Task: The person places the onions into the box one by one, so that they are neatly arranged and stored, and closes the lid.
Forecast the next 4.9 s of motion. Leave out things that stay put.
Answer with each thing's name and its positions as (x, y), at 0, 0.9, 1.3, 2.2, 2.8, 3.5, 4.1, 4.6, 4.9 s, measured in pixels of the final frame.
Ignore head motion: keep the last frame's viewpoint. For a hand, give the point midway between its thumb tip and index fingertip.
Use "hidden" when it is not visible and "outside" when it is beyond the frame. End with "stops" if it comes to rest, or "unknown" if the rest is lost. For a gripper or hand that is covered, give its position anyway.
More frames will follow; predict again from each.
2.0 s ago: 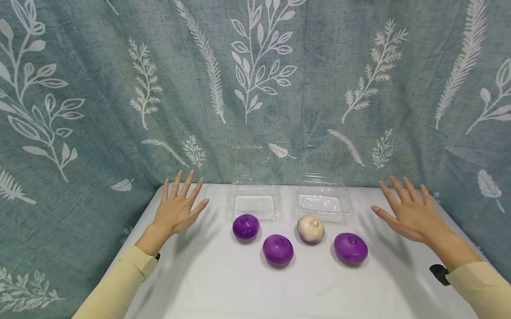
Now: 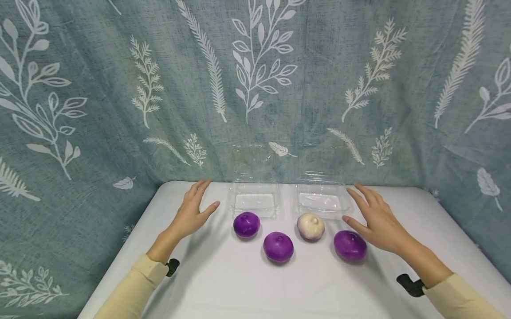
purple onion: (279, 247) (279, 247) (279, 247) (279, 247) (279, 247) (278, 247) (277, 246) (282, 230) (282, 224)
left hand: (222, 190) (225, 191) (225, 192) (230, 193) (233, 196) stops
right hand: (347, 201) (334, 209) (330, 212) (310, 220) (293, 231) (281, 238) (280, 238) (284, 224) (284, 218)

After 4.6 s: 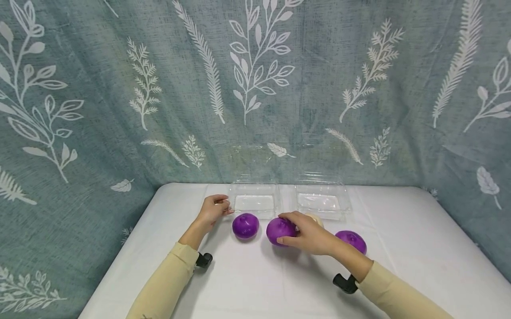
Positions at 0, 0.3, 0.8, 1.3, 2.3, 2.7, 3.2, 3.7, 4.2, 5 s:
purple onion: (281, 231) (281, 225) (274, 210) (268, 203) (257, 198) (252, 197) (250, 195) (247, 197) stops
right hand: (283, 225) (283, 219) (277, 204) (271, 198) (262, 191) (257, 191) (255, 190) (253, 192) (252, 193) (261, 190)

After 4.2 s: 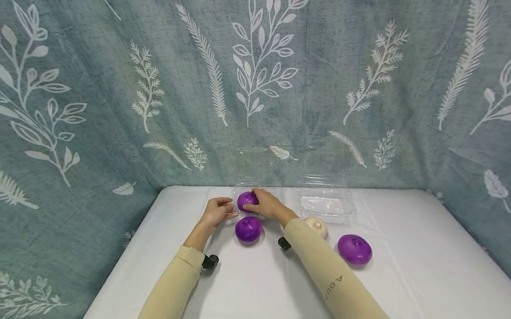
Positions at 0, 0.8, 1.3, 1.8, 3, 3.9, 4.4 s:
right hand: (254, 196) (264, 192) (271, 202) (270, 215) (257, 225) (254, 230) (257, 230)

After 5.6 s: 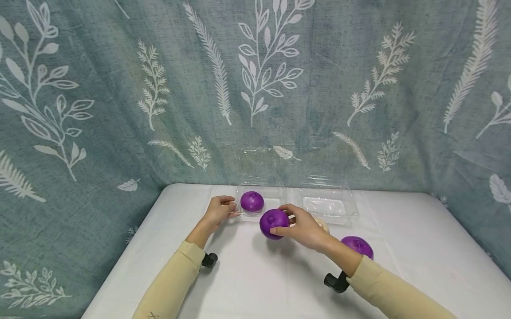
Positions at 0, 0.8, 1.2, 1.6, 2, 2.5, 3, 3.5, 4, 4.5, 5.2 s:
dark purple onion: (275, 224) (281, 201) (276, 196) (275, 196) (274, 200) stops
right hand: (279, 217) (286, 196) (281, 192) (280, 192) (279, 195) (278, 197) (279, 196) (285, 179) (286, 166) (289, 163) (291, 172)

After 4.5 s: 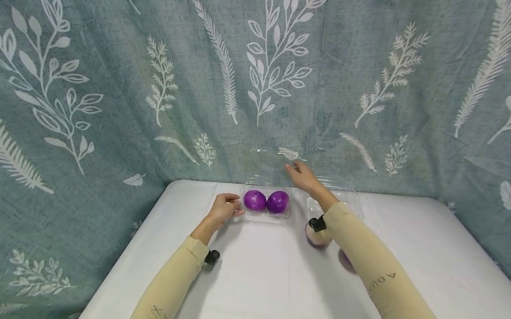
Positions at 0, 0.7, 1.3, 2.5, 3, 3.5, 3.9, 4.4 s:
right hand: (294, 163) (296, 173) (295, 191) (295, 202) (293, 201) (293, 202) (295, 197) (296, 195)

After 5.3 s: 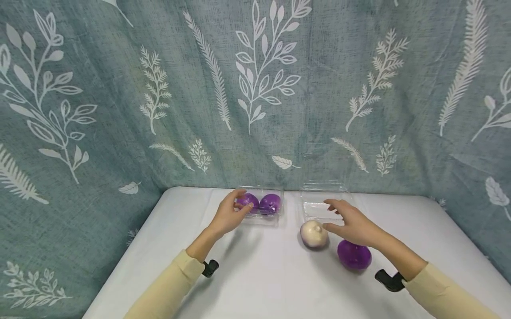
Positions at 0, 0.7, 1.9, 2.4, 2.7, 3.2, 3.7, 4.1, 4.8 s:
purple onion: (354, 254) (354, 254) (355, 253) (352, 234) (346, 218) (333, 206) (321, 203) (316, 204) (315, 203)
left hand: (256, 196) (294, 198) (308, 209) stops
right hand: (326, 211) (358, 240) (353, 246) (351, 229) (347, 214) (335, 203) (323, 199) (318, 201) (325, 198)

